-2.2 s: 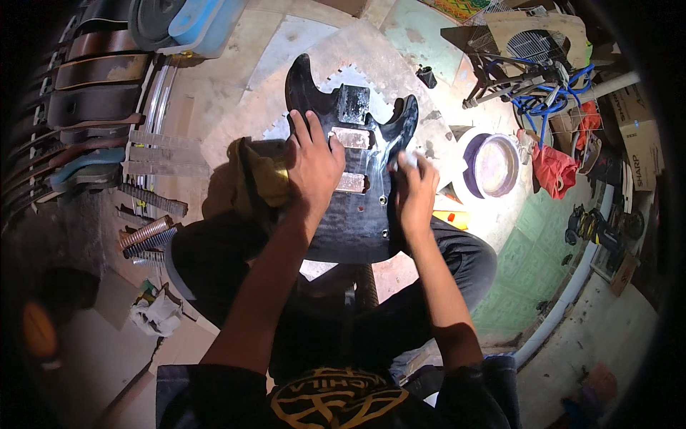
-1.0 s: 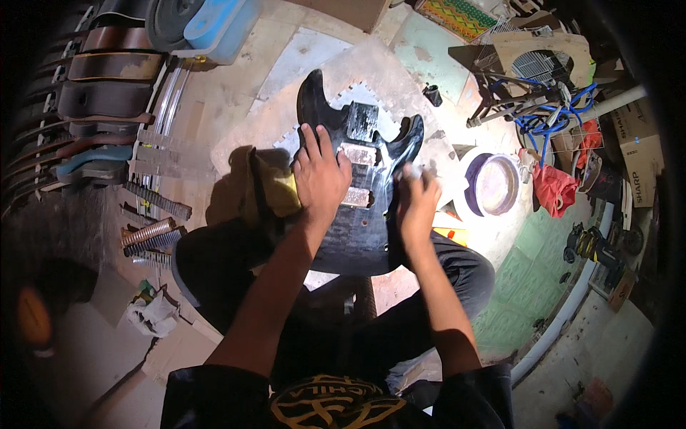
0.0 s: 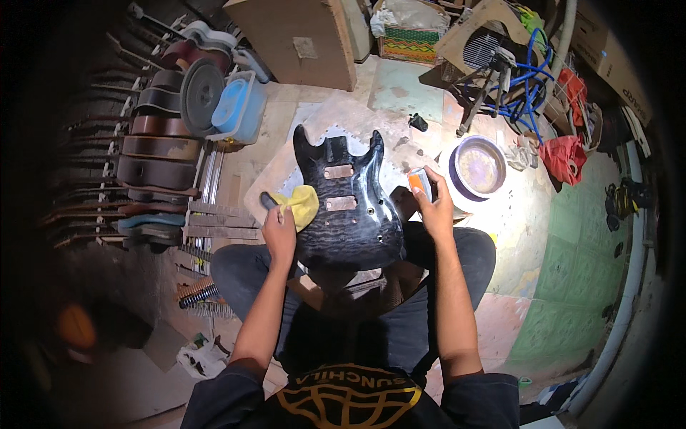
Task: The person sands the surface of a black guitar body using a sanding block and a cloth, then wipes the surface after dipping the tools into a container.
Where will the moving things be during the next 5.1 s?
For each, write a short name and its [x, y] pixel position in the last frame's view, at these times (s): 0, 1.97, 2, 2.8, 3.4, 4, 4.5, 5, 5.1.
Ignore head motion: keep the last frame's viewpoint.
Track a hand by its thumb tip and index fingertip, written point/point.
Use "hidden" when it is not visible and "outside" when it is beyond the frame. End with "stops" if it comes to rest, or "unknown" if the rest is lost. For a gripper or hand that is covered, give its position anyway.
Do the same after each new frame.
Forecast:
orange sanding block: [419, 186] [426, 189] [426, 189] [430, 184] [427, 189] [424, 193] [421, 217] [422, 212] [428, 211]
yellow and grey cloth: [297, 205] [377, 147] [378, 144] [379, 242] [368, 196] [320, 112] [267, 201] stops
left hand: [290, 210]/[285, 209] [392, 174]/[392, 155] [394, 168]/[394, 151] [356, 217]/[357, 219] [378, 219]/[380, 188] [313, 123]/[307, 105] [333, 191]/[315, 170] [387, 143]/[381, 119] [393, 158]/[387, 131]
right hand: [415, 190]/[425, 170] [420, 191]/[432, 177] [421, 191]/[433, 177] [426, 187]/[439, 172] [421, 192]/[434, 177] [418, 198]/[429, 182] [416, 215]/[424, 203] [422, 207]/[431, 199] [427, 207]/[436, 200]

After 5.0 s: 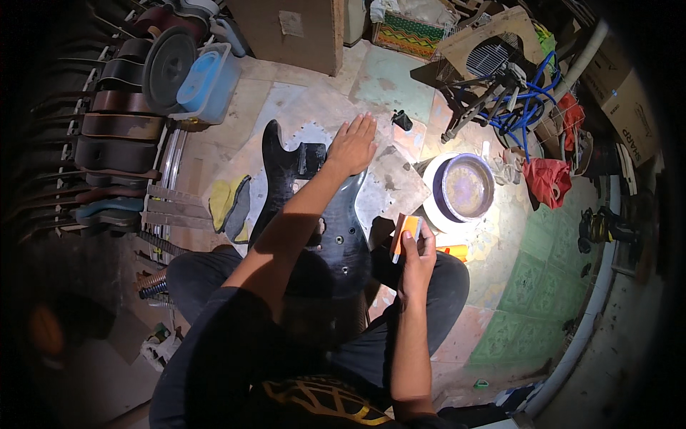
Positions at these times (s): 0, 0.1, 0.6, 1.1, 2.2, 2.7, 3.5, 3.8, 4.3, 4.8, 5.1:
black guitar body: [325, 225] [325, 225] [325, 225] [325, 225] [325, 225] [325, 225] [321, 212] [316, 217] [318, 219] [316, 210] [321, 210]
orange sanding block: [405, 235] [411, 235] [408, 234] [402, 236] [408, 226] [363, 269] [466, 198] [469, 184] [472, 186] [396, 155] [384, 145]
left hand: [375, 146]/[372, 119] [380, 165]/[378, 134] [375, 178]/[374, 144] [377, 225]/[357, 179] [344, 230]/[333, 198] [356, 271]/[345, 245] [316, 218]/[292, 194] [309, 205]/[267, 175] [318, 225]/[275, 174] [308, 219]/[284, 167] [321, 199]/[285, 164]
right hand: [406, 232]/[416, 220] [412, 233]/[421, 222] [408, 231]/[417, 220] [401, 232]/[411, 219] [404, 228]/[417, 212] [373, 261]/[363, 248] [460, 203]/[471, 188] [466, 193]/[477, 179] [469, 198]/[477, 180] [396, 165]/[402, 141] [386, 158]/[385, 135]

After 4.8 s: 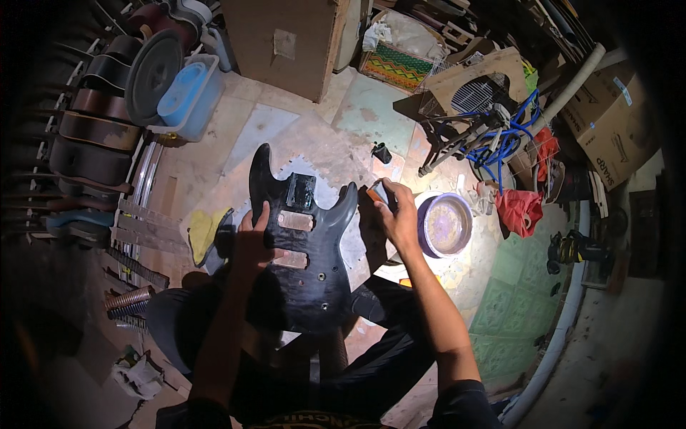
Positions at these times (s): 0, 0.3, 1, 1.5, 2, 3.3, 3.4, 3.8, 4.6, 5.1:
orange sanding block: [378, 194] [367, 184] [367, 194] [352, 221] [349, 253] [347, 288] [350, 260] [350, 269] [351, 287] [346, 294]
left hand: [286, 256]/[263, 201] [301, 236]/[265, 199] [306, 234]/[266, 199] [304, 228]/[266, 195] [306, 227]/[269, 195] [302, 223]/[267, 193] [306, 222]/[272, 191] [303, 221]/[270, 192] stops
right hand: [378, 204]/[385, 181] [367, 196]/[369, 174] [368, 210]/[368, 183] [352, 242]/[346, 220] [354, 263]/[345, 247] [348, 300]/[338, 286] [354, 275]/[344, 258] [351, 289]/[346, 270] [350, 300]/[345, 284] [347, 307]/[339, 291]

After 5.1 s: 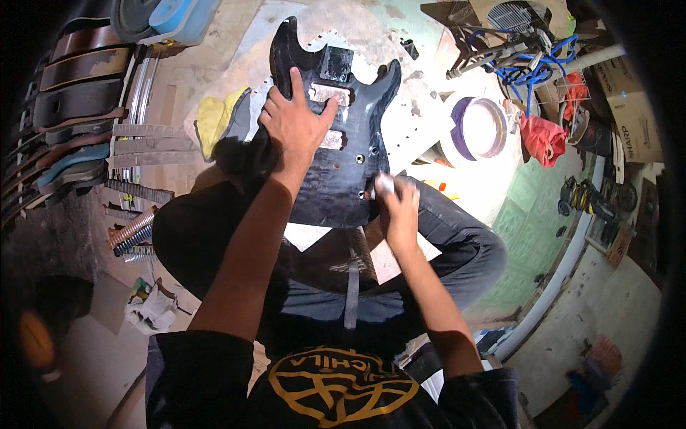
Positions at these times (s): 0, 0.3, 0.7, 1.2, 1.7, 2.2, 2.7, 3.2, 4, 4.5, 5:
orange sanding block: [382, 186] [378, 190] [371, 181] [365, 193] [370, 162] [369, 180] [370, 168] [375, 167] [368, 176] [373, 163] [368, 164]
right hand: [382, 200]/[375, 181] [379, 197]/[376, 178] [364, 188]/[379, 168] [360, 198]/[375, 179] [361, 166]/[381, 148] [362, 182]/[381, 166] [362, 173]/[380, 156] [367, 169]/[385, 153] [362, 178]/[378, 163] [364, 162]/[383, 149] [358, 164]/[375, 147]

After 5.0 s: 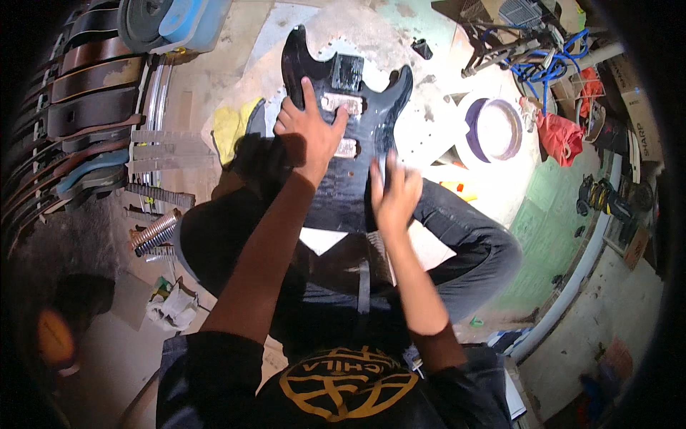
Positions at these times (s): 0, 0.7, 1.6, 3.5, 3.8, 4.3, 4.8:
orange sanding block: [383, 169] [378, 175] [385, 146] [393, 153] [395, 165] [383, 204] [394, 148]
right hand: [373, 169]/[389, 153] [368, 175]/[385, 158] [377, 148]/[394, 134] [385, 165]/[402, 155] [386, 167]/[403, 156] [378, 192]/[395, 180] [385, 158]/[403, 145]

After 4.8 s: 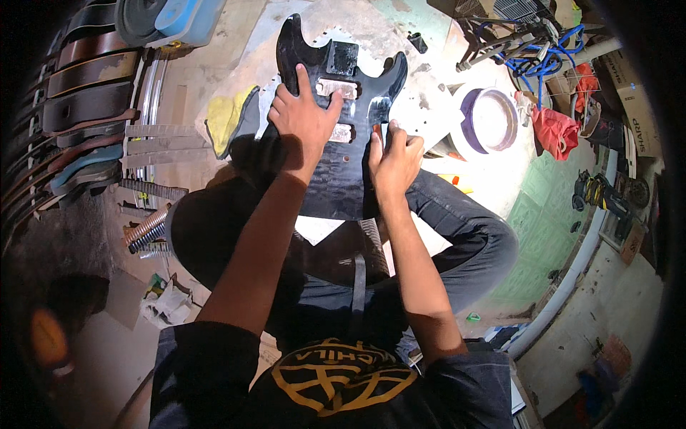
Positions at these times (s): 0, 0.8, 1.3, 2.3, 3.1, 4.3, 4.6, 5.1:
orange sanding block: [383, 135] [374, 191] [383, 137] [374, 156] [370, 180] [371, 168] [371, 133] [388, 131]
right hand: [374, 146]/[392, 133] [370, 180]/[386, 166] [374, 148]/[391, 137] [365, 164]/[382, 150] [363, 176]/[379, 159] [367, 161]/[383, 146] [365, 142]/[376, 124] [383, 146]/[385, 123]

